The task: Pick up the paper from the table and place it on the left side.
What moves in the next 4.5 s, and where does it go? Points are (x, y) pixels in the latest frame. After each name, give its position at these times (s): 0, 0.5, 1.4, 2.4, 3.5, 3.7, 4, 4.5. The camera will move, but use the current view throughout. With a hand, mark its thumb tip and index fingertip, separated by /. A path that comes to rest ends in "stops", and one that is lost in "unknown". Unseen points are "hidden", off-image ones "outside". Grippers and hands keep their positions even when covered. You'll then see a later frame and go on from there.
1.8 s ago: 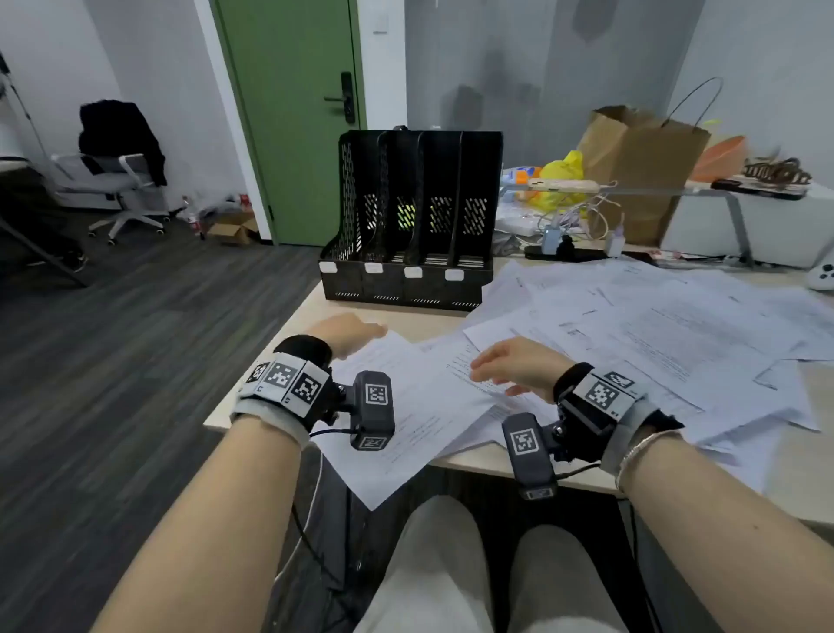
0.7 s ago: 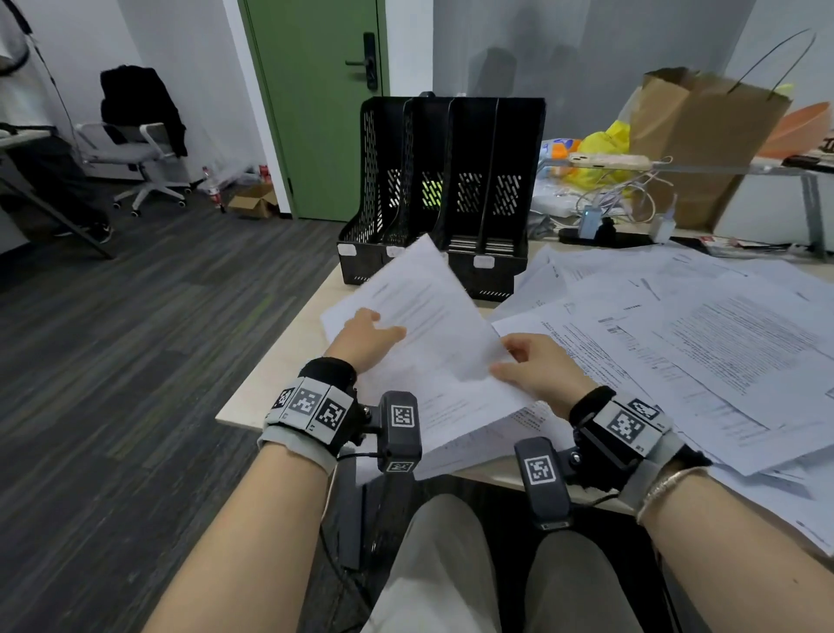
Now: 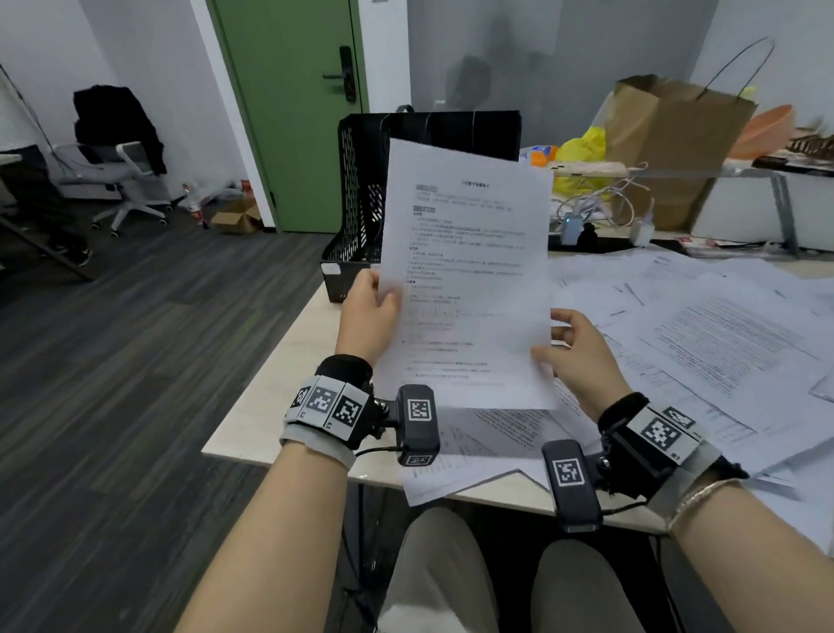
printed sheet with headings: (467, 277) (395, 304) (323, 374) (286, 378) stops
densely printed sheet: hidden hidden (441, 427) (493, 457) (476, 194) (536, 239) (604, 289) (600, 352)
printed sheet with black scribble: hidden hidden hidden hidden (461, 362) (465, 375) (472, 396) (486, 434)
left hand: (394, 287)/(394, 284) (314, 309)/(313, 295) (375, 404)/(329, 372) (477, 386)/(451, 378) (393, 244)/(401, 243) (450, 246)/(450, 257) (539, 246)/(526, 246) (530, 249)/(486, 271)
right hand: (534, 346)/(540, 313) (477, 331)/(475, 293) (414, 388)/(407, 368) (516, 416)/(514, 393) (560, 298)/(578, 258) (602, 244)/(593, 222) (627, 219)/(623, 193) (660, 257)/(676, 255)

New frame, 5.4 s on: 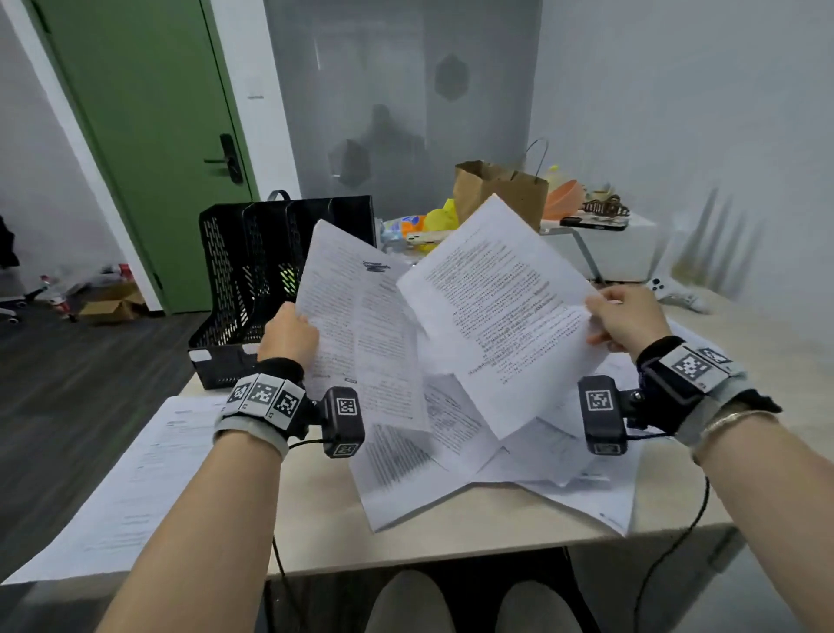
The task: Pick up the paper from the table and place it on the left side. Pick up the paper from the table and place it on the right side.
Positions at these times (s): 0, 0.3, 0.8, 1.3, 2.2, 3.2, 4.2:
densely printed sheet: (502, 311) (537, 263) (537, 304) (450, 328) (250, 432) (329, 465) (292, 453)
printed sheet with black scribble: (362, 326) (405, 298) (425, 352) (463, 370) (537, 406) stops
left hand: (300, 323)/(301, 326) (359, 320)/(356, 312) (451, 368)/(437, 350) (380, 359)/(380, 307) (144, 434)/(174, 423) (362, 477)/(325, 440) (492, 413)/(458, 382)
right hand: (592, 295)/(585, 301) (625, 296)/(613, 297) (624, 334)/(614, 330) (525, 360)/(517, 357) (384, 429)/(385, 426) (440, 428)/(435, 423) (578, 445)/(579, 429)

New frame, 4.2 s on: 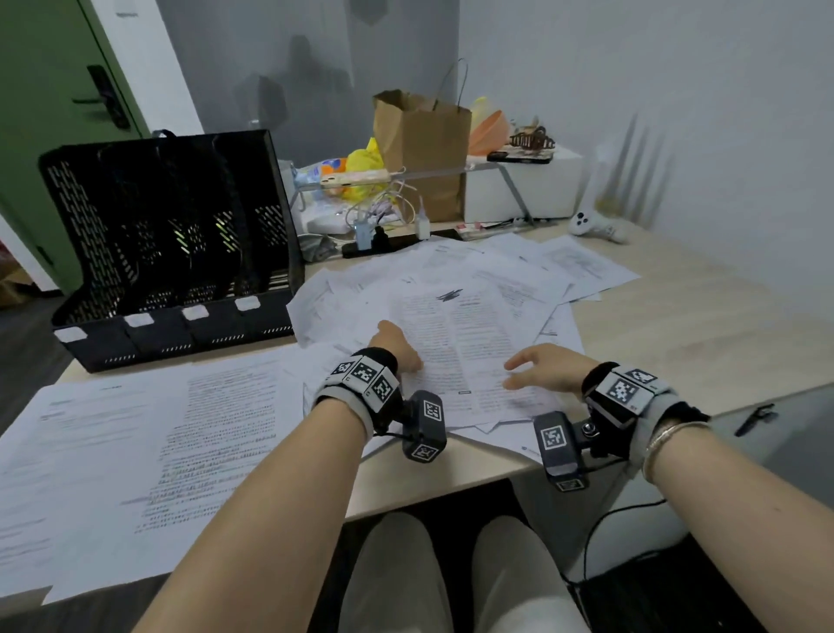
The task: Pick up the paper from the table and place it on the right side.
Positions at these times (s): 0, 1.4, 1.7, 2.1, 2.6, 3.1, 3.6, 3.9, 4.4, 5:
printed sheet with black scribble: (463, 346) (684, 291) (689, 332) (725, 326) (761, 317) (777, 312) (754, 316) stops
left hand: (418, 361)/(382, 333) (635, 297)/(626, 269) (671, 355)/(662, 337) (656, 342)/(659, 321) (616, 351)/(581, 333) (605, 332)/(585, 317) (518, 318)/(504, 304) (452, 333)/(437, 317) (430, 354)/(414, 340) (440, 344)/(419, 328)
right hand: (502, 382)/(504, 366) (735, 353)/(734, 353) (751, 371)/(748, 372) (690, 368)/(678, 355) (694, 370)/(714, 344) (701, 351)/(725, 325) (572, 333)/(571, 319) (496, 357)/(497, 330) (489, 364)/(500, 339) (491, 363)/(497, 339)

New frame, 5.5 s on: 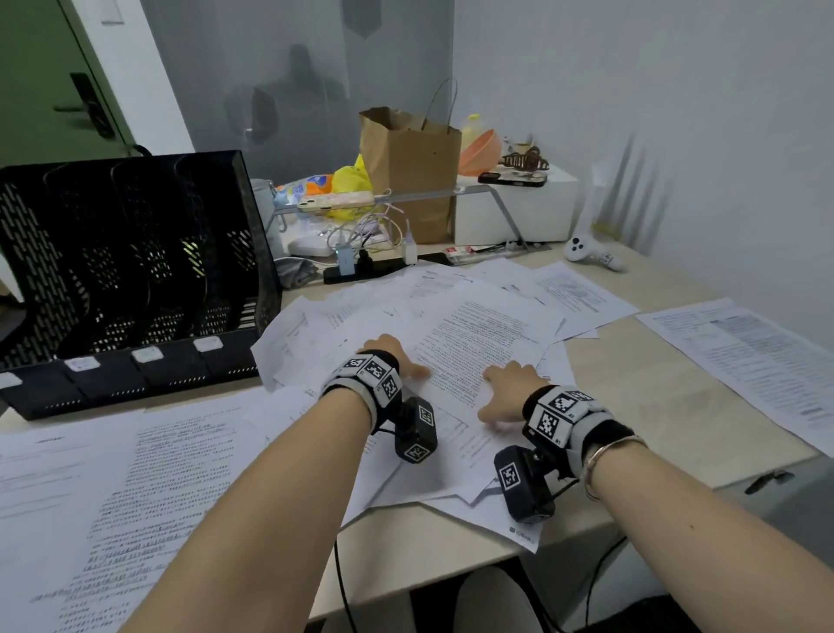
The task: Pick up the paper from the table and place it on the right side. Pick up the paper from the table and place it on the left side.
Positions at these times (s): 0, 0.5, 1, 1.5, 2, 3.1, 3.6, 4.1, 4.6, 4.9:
densely printed sheet: (467, 346) (461, 331) (455, 241) (478, 228) (464, 252) (10, 570) outside outside stops
printed sheet with headings: hidden hidden (458, 438) (458, 438) (458, 438) (458, 438) (458, 438) (458, 438) (458, 438) (432, 427)
left hand: (432, 370)/(388, 355) (409, 318)/(415, 318) (387, 216)/(385, 177) (407, 175)/(337, 80) (373, 263)/(365, 259) (34, 458)/(68, 426) (39, 515)/(50, 519) (214, 461)/(196, 473) (359, 429)/(351, 424) (365, 432)/(342, 439)
right hand: (485, 411)/(488, 377) (492, 387)/(498, 353) (513, 303)/(537, 246) (542, 254)/(532, 255) (520, 289)/(525, 266) (240, 454)/(249, 441) (215, 515)/(241, 453) (295, 459)/(309, 446) (455, 494)/(457, 428) (451, 468)/(465, 424)

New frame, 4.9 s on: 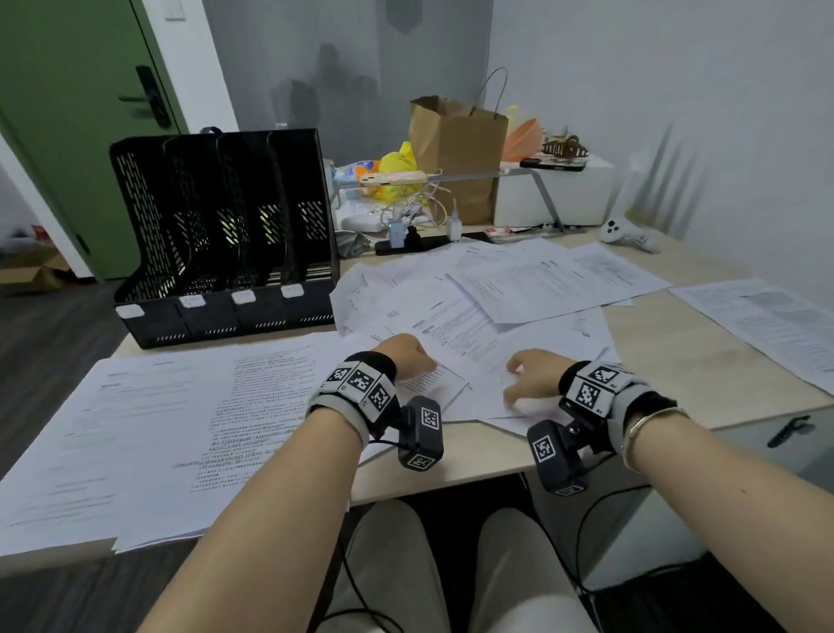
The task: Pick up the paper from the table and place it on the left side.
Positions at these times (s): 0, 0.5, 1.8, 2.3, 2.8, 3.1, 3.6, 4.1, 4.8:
printed sheet with headings: (495, 352) (480, 348) (450, 249) (403, 247) (251, 314) (152, 362) (113, 421) (66, 440) (92, 444)
left hand: (432, 364)/(416, 363) (442, 366)/(421, 349) (370, 269)/(379, 268) (322, 267)/(327, 267) (185, 342)/(189, 324) (52, 378)/(59, 375) (26, 425)/(7, 415) (219, 427)/(163, 406) (351, 372)/(327, 349)
right hand: (505, 397)/(515, 367) (534, 378)/(537, 388) (489, 283)/(499, 279) (465, 294)/(455, 280) (353, 325)/(346, 313) (272, 346)/(290, 329) (244, 447)/(249, 405) (261, 446)/(263, 387) (408, 411)/(418, 364)

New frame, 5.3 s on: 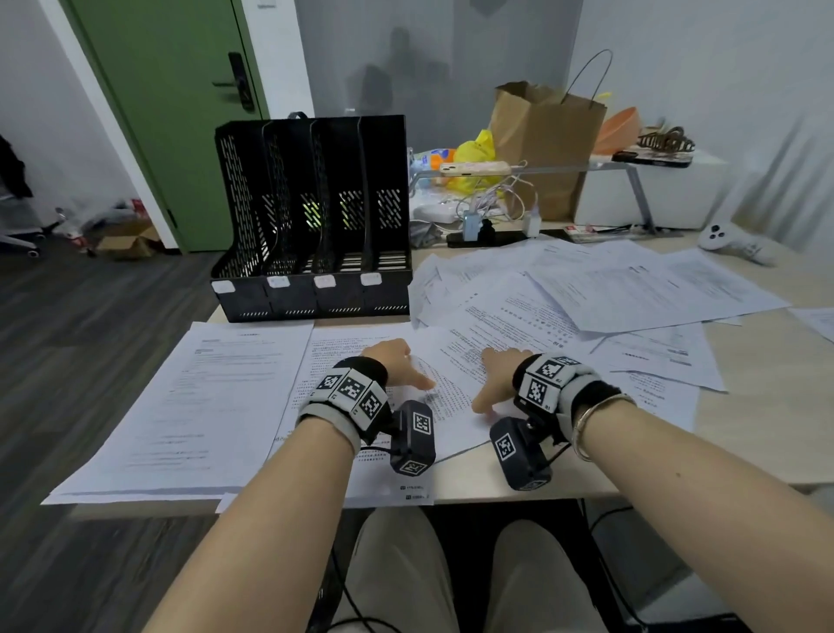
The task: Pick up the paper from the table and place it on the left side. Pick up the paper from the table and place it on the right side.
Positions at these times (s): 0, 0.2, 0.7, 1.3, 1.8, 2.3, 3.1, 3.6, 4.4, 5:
printed sheet with table: (495, 337) (491, 334) (469, 287) (479, 254) (504, 212) (491, 289) (626, 248) (804, 275) outside outside
left hand: (433, 382)/(405, 351) (433, 383)/(406, 354) (486, 270)/(477, 295) (419, 248)/(413, 263) (446, 260)/(420, 267) (423, 341)/(421, 319) (557, 289)/(551, 269) (725, 301)/(700, 255) outside/(833, 426) (738, 367)/(716, 351)
right hand: (486, 409)/(492, 376) (493, 384)/(494, 373) (472, 321)/(472, 313) (528, 252)/(544, 225) (568, 234)/(560, 230) (540, 285)/(541, 307) (699, 319)/(689, 309) outside/(817, 340) outside (791, 366)/(789, 350)

